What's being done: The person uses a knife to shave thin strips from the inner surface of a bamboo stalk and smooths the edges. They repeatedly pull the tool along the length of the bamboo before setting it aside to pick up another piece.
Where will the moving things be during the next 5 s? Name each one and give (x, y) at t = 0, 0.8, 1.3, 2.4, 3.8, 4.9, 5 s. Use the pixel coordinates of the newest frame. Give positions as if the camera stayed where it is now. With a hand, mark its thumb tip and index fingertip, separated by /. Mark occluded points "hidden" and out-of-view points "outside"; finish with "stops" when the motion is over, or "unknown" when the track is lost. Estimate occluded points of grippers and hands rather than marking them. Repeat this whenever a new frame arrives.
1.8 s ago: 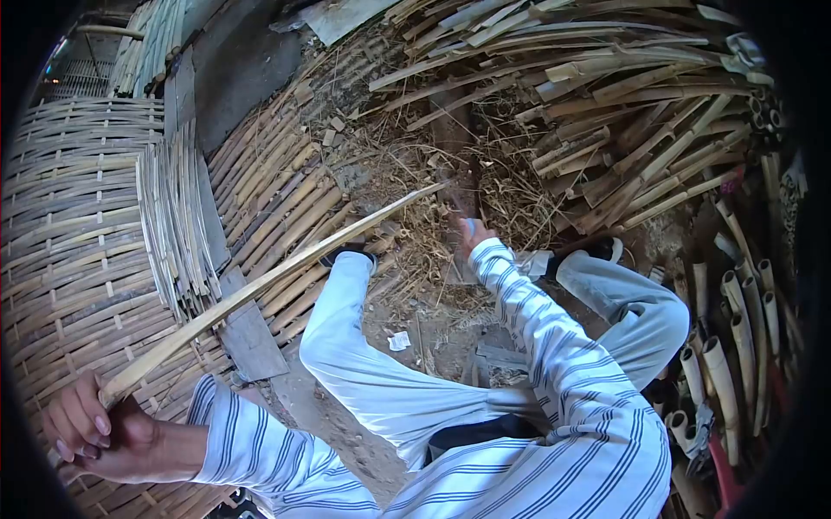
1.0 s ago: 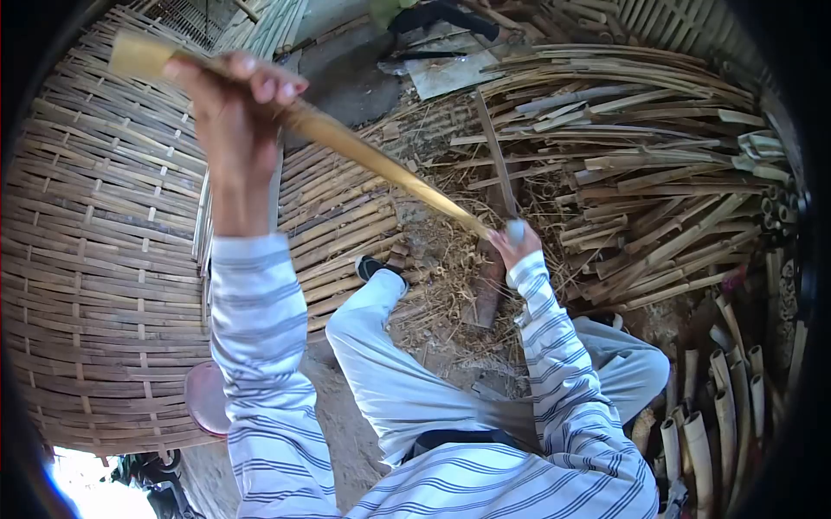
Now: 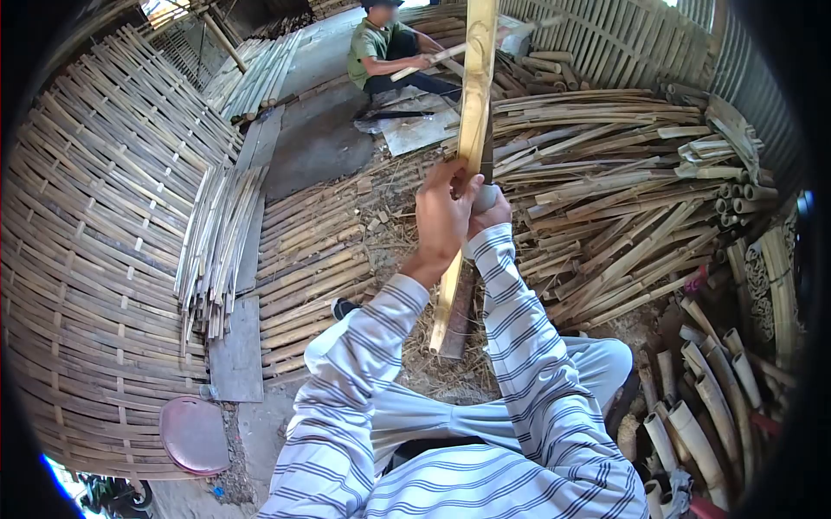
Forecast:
long split bamboo slat: (473, 130) (490, 192) (487, 181) (423, 183) (373, 174) (416, 204) (406, 210)
long knife with pale handle: (488, 149) (521, 159) (512, 158) (501, 218) (461, 170) (428, 222) (460, 278)
left hand: (480, 181)/(466, 165) (486, 195)/(477, 186) (460, 182)/(454, 170) (351, 66)/(343, 100) (279, 74)/(283, 75) (304, 97)/(324, 120) (291, 102)/(306, 128)
right hand: (460, 190)/(470, 190) (474, 209)/(492, 202) (469, 216)/(481, 201) (503, 256)/(500, 269) (493, 236)/(487, 237) (456, 275)/(459, 274) (461, 284)/(467, 287)

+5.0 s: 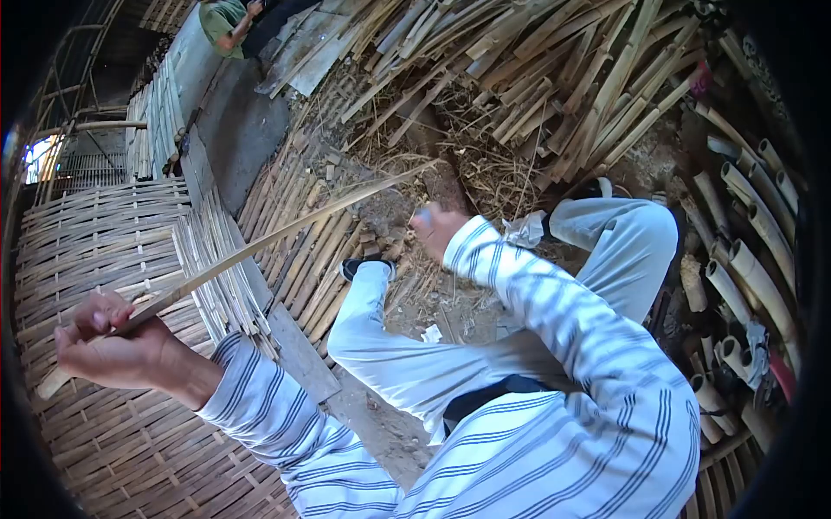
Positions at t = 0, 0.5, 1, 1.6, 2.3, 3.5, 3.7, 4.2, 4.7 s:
long split bamboo slat: (253, 248) (260, 214) (273, 211) (283, 217) (274, 214) (186, 192) (194, 201) (216, 201) (252, 208)
long knife with pale handle: (418, 210) (341, 175) (388, 166) (468, 186) (461, 189) (432, 123) (353, 199) (332, 176) (327, 184)
left hand: (65, 329)/(89, 331) (61, 282)/(79, 301) (68, 279)/(84, 294) (76, 292)/(86, 299) (87, 287)/(99, 288) (28, 199)/(53, 182) (16, 244)/(58, 219) (33, 256)/(71, 272) (52, 281)/(87, 295)
right hand: (421, 218)/(434, 213) (398, 206)/(406, 201) (427, 194)/(438, 193) (470, 195)/(483, 195) (468, 209)/(485, 206) (465, 179)/(473, 190) (385, 227)/(401, 225) (379, 215)/(395, 209) (380, 221)/(396, 216)

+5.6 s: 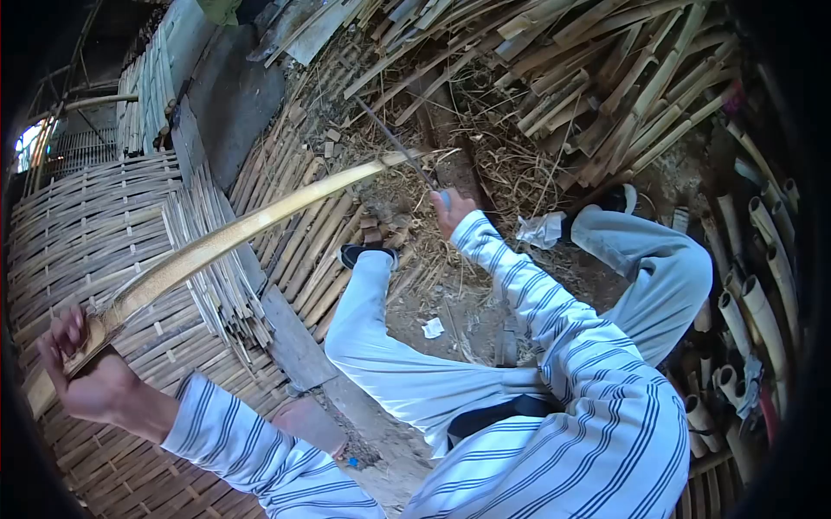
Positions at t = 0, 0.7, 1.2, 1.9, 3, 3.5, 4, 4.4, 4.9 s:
long split bamboo slat: (247, 227) (185, 346) (156, 312) (144, 271) (173, 359) (235, 278) (134, 428) (478, 87) (359, 250)
long knife with pale handle: (405, 152) (475, 110) (386, 98) (404, 76) (489, 118) (482, 194) (362, 65) (506, 137) (542, 148)
right hand: (436, 200)/(447, 199) (496, 154)/(493, 172) (431, 206)/(450, 192) (419, 213)/(448, 187) (493, 178)/(497, 187) (485, 222)/(500, 227) (400, 251)/(402, 187) (445, 138)/(476, 104) (513, 110)/(491, 117)

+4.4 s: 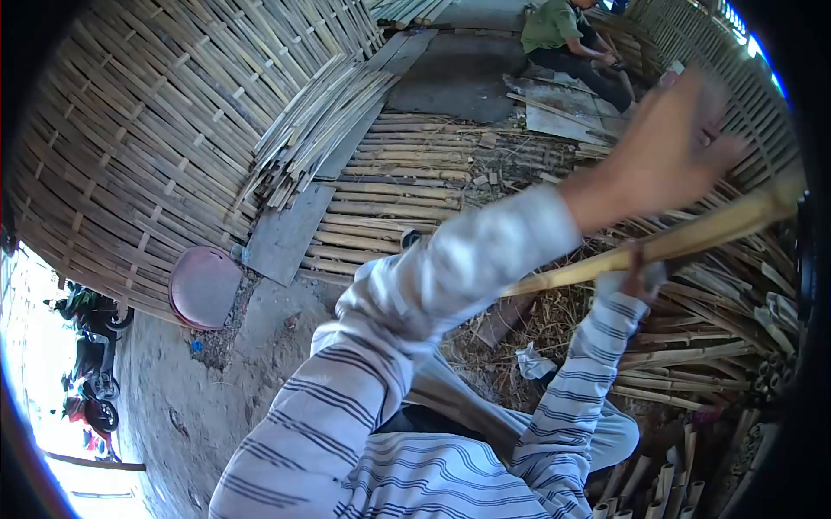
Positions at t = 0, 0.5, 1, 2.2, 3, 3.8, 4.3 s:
long split bamboo slat: (656, 248) (544, 240) (517, 217) (534, 220) (515, 213) (530, 205) (505, 213)
long knife with pale handle: (645, 270) (628, 299) (550, 285) (541, 309) (536, 297) (522, 286) (522, 256)
left hand: (728, 168)/(710, 138) (521, 258)/(518, 218) (450, 138)/(453, 173) (531, 169)/(513, 187) (499, 161)/(489, 178) (516, 142)/(516, 163) (484, 153)/(482, 174)
right hand: (637, 248)/(644, 253) (636, 273)/(624, 268) (543, 263)/(526, 268) (534, 319)/(533, 330) (532, 312)/(528, 313) (521, 303)/(518, 307) (516, 296)/(515, 303)

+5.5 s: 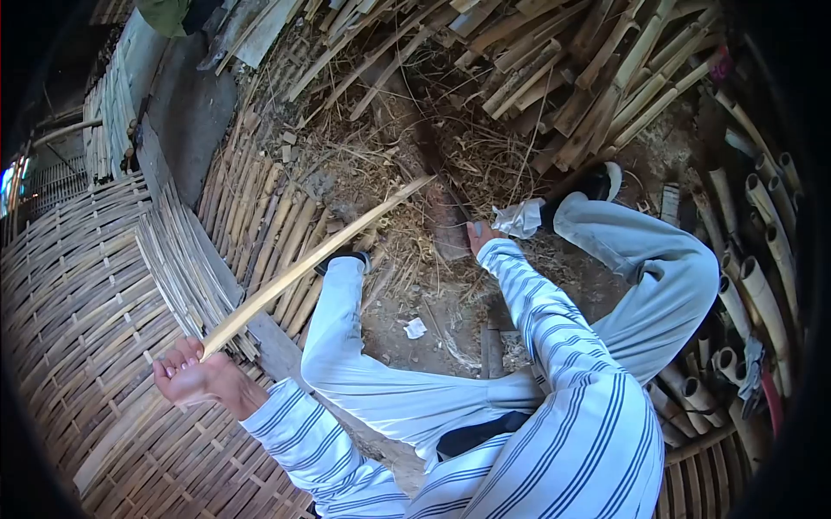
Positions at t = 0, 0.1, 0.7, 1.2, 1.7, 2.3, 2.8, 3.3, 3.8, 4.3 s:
long split bamboo slat: (247, 310) (242, 315) (235, 346) (247, 334) (226, 352) (243, 360) (241, 324) (252, 325) (253, 310) (247, 333)
long knife with pale handle: (458, 202) (460, 203) (423, 196) (404, 190) (442, 176) (362, 222) (424, 193) (456, 186) stops
left hand: (155, 362)/(173, 375) (154, 366)/(174, 379) (163, 395)/(182, 397) (173, 400)/(188, 398) (149, 410)/(156, 399) (129, 440)/(177, 432) (130, 398)/(164, 413) (137, 414)/(171, 420) (141, 405)/(173, 416) (133, 416)/(168, 429)
right hand: (469, 223)/(480, 223) (471, 222)/(483, 221) (433, 220)/(444, 219) (442, 215)/(456, 213) (457, 197)/(467, 198) (412, 249)/(417, 242) (442, 208)/(448, 210) (458, 193)/(468, 198) (459, 199)/(467, 202) (471, 205)/(480, 205)

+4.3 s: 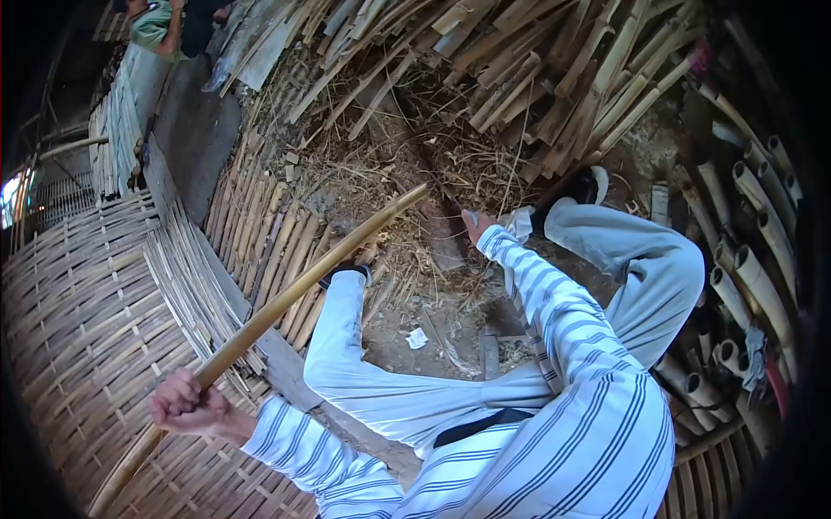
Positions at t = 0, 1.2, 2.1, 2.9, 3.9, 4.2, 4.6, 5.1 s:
long split bamboo slat: (253, 330) (230, 297) (199, 328) (213, 310) (157, 329) (118, 323) (98, 292) (105, 271)
long knife with pale handle: (452, 201) (442, 207) (377, 243) (415, 219) (433, 140) (379, 134) (112, 146) (127, 92)
left hand: (145, 400)/(177, 414) (145, 351)/(172, 369) (125, 347)/(148, 351) (138, 336)/(161, 357) (150, 316)/(144, 308) (144, 315)/(135, 305) (128, 299)/(120, 274) (135, 356)/(70, 369)
right hand: (462, 216)/(472, 215) (447, 220)/(461, 221) (378, 253)/(393, 257) (418, 232)/(431, 227) (467, 171)/(486, 190) (398, 217)/(431, 211) (197, 279)/(206, 228) (196, 246)/(216, 196)

